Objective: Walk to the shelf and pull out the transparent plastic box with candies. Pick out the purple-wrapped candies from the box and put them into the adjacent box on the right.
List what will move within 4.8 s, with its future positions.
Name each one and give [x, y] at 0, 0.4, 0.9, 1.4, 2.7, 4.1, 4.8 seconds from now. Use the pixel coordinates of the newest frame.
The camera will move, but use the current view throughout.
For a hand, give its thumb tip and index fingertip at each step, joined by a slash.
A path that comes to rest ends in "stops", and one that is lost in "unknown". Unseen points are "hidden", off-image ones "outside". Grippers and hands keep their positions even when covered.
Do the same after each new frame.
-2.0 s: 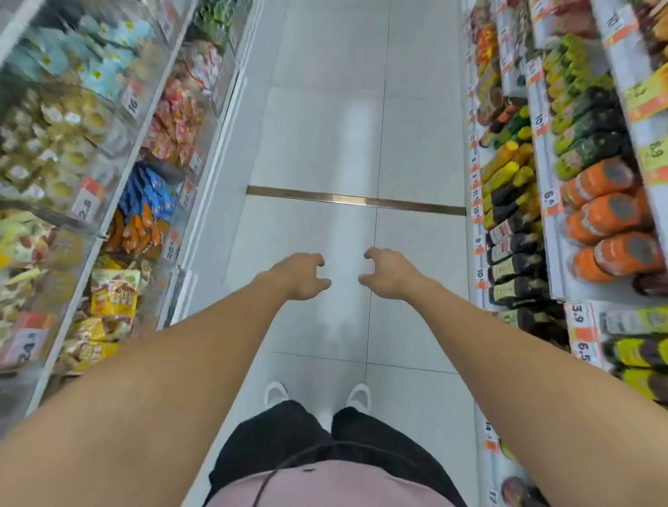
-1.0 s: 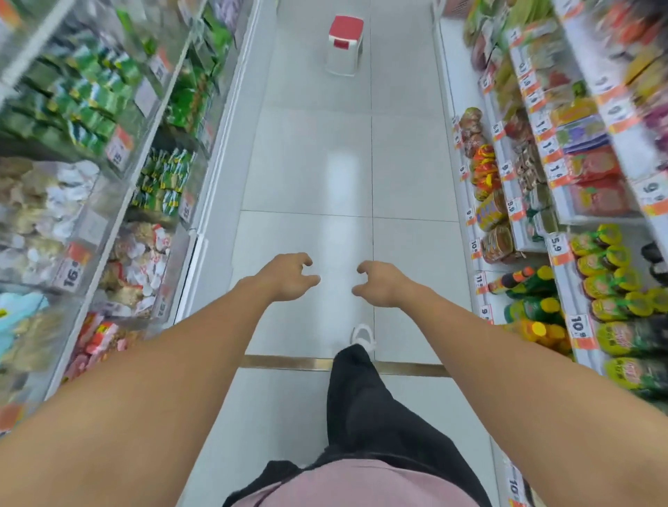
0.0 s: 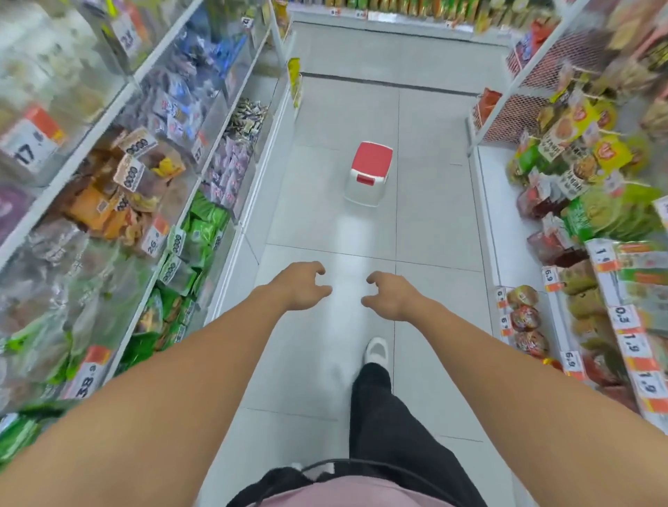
clear plastic box: [262, 90] [262, 90] [262, 90] [262, 90] [262, 90] [262, 90] [273, 74]
left hand: [330, 287]/[322, 271] [338, 168]/[328, 164] [300, 100]/[292, 105] [281, 61]/[272, 69] [268, 117]/[266, 119] [285, 104]/[280, 112] [285, 90]/[285, 91]
right hand: [365, 297]/[370, 278] [375, 177]/[375, 175] [335, 99]/[336, 103] [305, 56]/[306, 63] [273, 111]/[267, 106] [288, 95]/[281, 95] [287, 81]/[289, 82]

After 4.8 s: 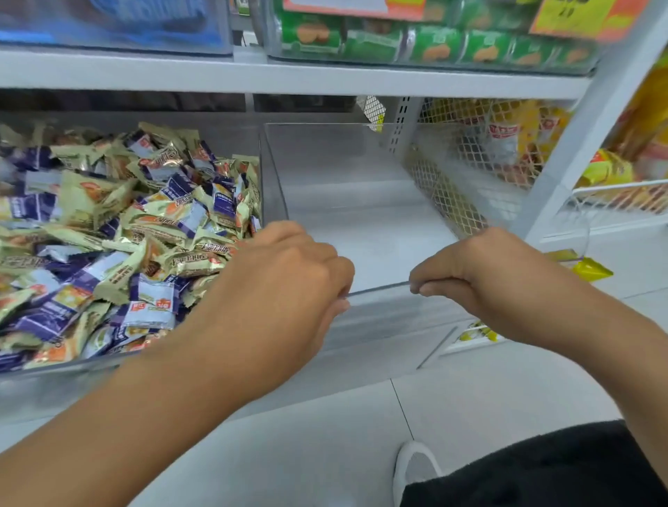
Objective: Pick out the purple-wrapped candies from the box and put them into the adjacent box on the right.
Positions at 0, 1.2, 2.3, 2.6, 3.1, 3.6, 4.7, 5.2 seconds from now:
clear plastic box of mixed candies: [115, 251] [83, 274] [57, 283] stops
clear plastic box: [402, 220] [397, 236] stops
bunch of gold-wrapped candies: hidden hidden [55, 203] [141, 231] [68, 218] [110, 213] hidden hidden
bunch of gold-wrapped candies: hidden hidden [178, 192] [184, 183] [217, 298] [274, 209] hidden [363, 289]
left hand: [337, 303]/[326, 302] [71, 374]/[35, 373] [68, 204]/[76, 198] [162, 242]/[157, 212] [112, 221]/[81, 241] [128, 213]/[117, 242] [143, 256]/[136, 245] [199, 268]/[170, 252]
right hand: [416, 283]/[420, 293] [127, 370]/[157, 358] [180, 210]/[186, 210] [153, 199]/[196, 199] [209, 338]/[241, 283] [259, 199]/[283, 214] [180, 261]/[184, 242] [218, 236]/[221, 233]

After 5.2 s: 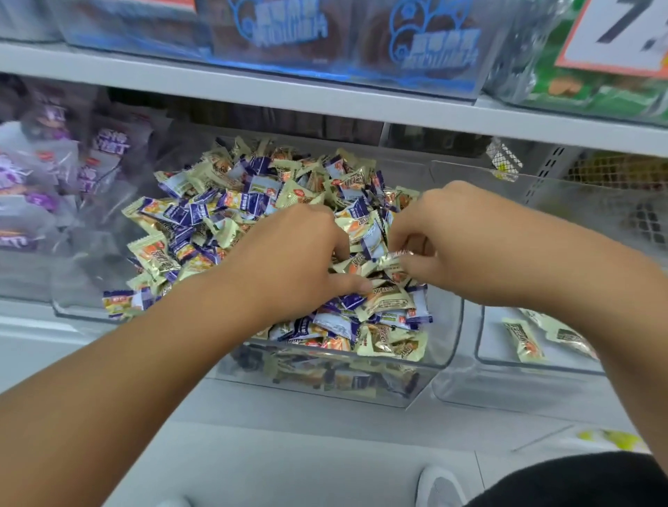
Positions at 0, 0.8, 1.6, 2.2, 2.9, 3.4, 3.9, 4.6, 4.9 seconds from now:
bunch of gold-wrapped candies: hidden [287, 219] [325, 239] [432, 187] hidden hidden hidden hidden hidden
bunch of gold-wrapped candies: [395, 261] [388, 275] [377, 266] [520, 227] hidden hidden hidden hidden hidden
bunch of gold-wrapped candies: hidden hidden hidden hidden hidden [281, 220] [284, 204] [253, 220] [269, 222]
bunch of gold-wrapped candies: hidden hidden hidden hidden hidden hidden [381, 191] [326, 199] [355, 205]
left hand: [381, 281]/[345, 260] [303, 230]/[309, 224] [324, 233]/[319, 233] [444, 193]/[433, 211] [380, 218]/[376, 197] [306, 238]/[289, 205] [283, 180]/[277, 193] [283, 237]/[269, 219] [297, 237]/[257, 217]
right hand: [404, 256]/[401, 253] [367, 305]/[374, 290] [391, 267]/[387, 259] [499, 250]/[537, 264] [512, 224]/[499, 213] [358, 237]/[346, 224] [389, 170]/[383, 194] [317, 214]/[333, 213] [341, 225]/[329, 211]

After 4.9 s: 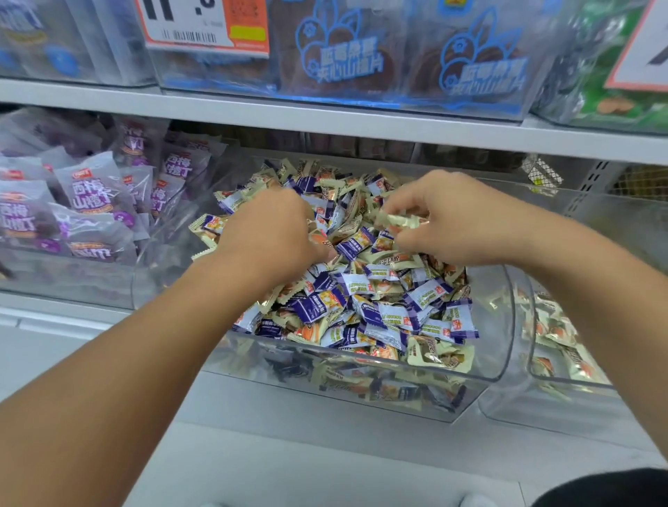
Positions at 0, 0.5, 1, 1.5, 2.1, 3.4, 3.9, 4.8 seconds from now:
bunch of gold-wrapped candies: [317, 236] [321, 209] [359, 192] [598, 254] hidden hidden hidden hidden
bunch of gold-wrapped candies: [401, 221] [406, 236] [477, 217] [628, 291] hidden hidden hidden hidden
bunch of gold-wrapped candies: hidden hidden hidden hidden hidden [229, 236] [244, 224] [229, 211]
bunch of gold-wrapped candies: hidden hidden hidden hidden hidden [271, 292] [289, 263] [283, 255]
left hand: [344, 250]/[305, 232] [342, 215]/[335, 211] [370, 200]/[357, 196] [593, 264]/[583, 267] [592, 242]/[604, 229] [247, 254]/[248, 229] [269, 229]/[271, 228] [237, 215]/[227, 223]
right hand: [387, 239]/[375, 226] [400, 243]/[399, 233] [459, 231]/[450, 222] [602, 295]/[611, 308] [612, 257]/[607, 267] [271, 280]/[288, 290] [284, 287]/[307, 273] [272, 272]/[271, 252]

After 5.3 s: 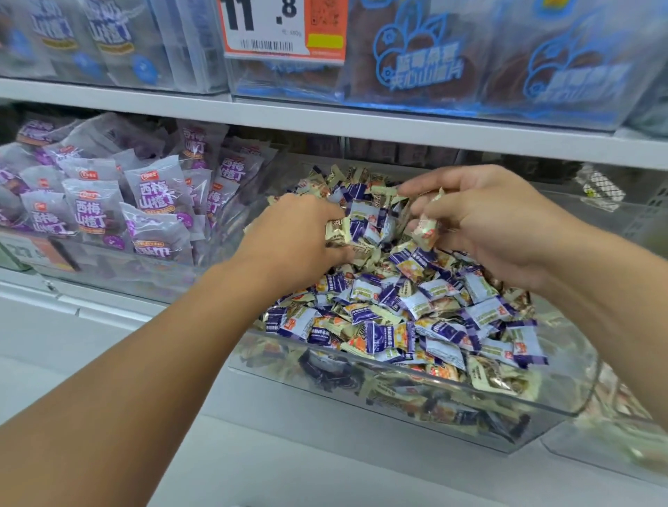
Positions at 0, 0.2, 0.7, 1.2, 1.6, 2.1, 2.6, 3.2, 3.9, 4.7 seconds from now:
bunch of gold-wrapped candies: [338, 232] [340, 223] [324, 218] [322, 237] [326, 278] [338, 289] [328, 258] [377, 263] [513, 236] [658, 322]
bunch of gold-wrapped candies: [425, 225] [437, 215] [426, 270] [402, 296] [406, 284] [383, 312] [392, 307] [470, 315] outside outside
left hand: [362, 248]/[339, 236] [361, 239]/[334, 242] [348, 229]/[334, 232] [334, 256]/[345, 250] [349, 330]/[347, 306] [351, 349]/[351, 318] [343, 300]/[343, 294] [387, 280]/[407, 294] [542, 251]/[562, 247] outside
right hand: [417, 210]/[398, 199] [440, 201]/[414, 209] [396, 293]/[410, 282] [360, 339]/[394, 327] [376, 327]/[371, 316] [366, 314]/[366, 319] [372, 335]/[376, 320] [444, 366]/[500, 352] [645, 297]/outside outside

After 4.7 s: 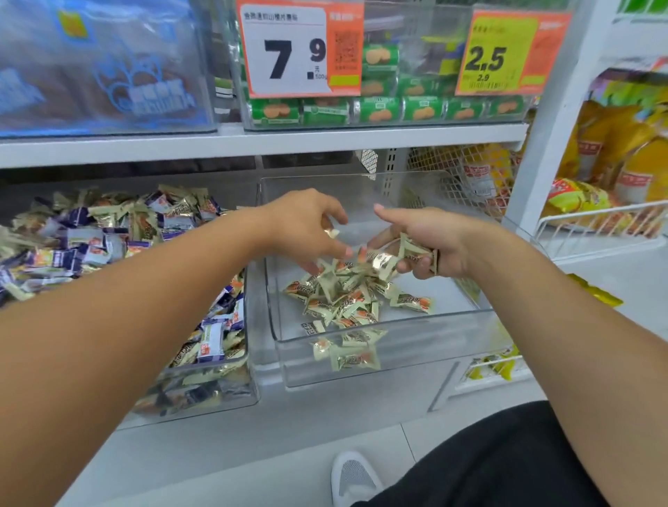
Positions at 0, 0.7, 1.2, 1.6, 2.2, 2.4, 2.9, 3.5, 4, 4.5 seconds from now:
bunch of gold-wrapped candies: hidden hidden [93, 302] [105, 254] [94, 221] [124, 250] [114, 244] [101, 229] [135, 215] [159, 206]
bunch of gold-wrapped candies: hidden hidden [164, 289] [183, 228] [175, 224] [200, 238] [181, 229] [196, 214] [187, 225] [271, 202]
left hand: [356, 255]/[350, 224] [166, 327]/[178, 283] [117, 316]/[119, 298] [95, 255]/[86, 260] [91, 221]/[82, 227] [153, 253]/[130, 243] [134, 240]/[120, 242] [130, 231]/[114, 215] [145, 217]/[135, 213] [185, 201]/[179, 201]
right hand: [371, 209]/[373, 248] [204, 270]/[183, 264] [154, 309]/[163, 285] [157, 219]/[176, 234] [186, 240]/[176, 224] [174, 281]/[198, 264] [173, 245]/[189, 226] [181, 232]/[198, 222] [158, 243]/[176, 233] [251, 194]/[269, 206]

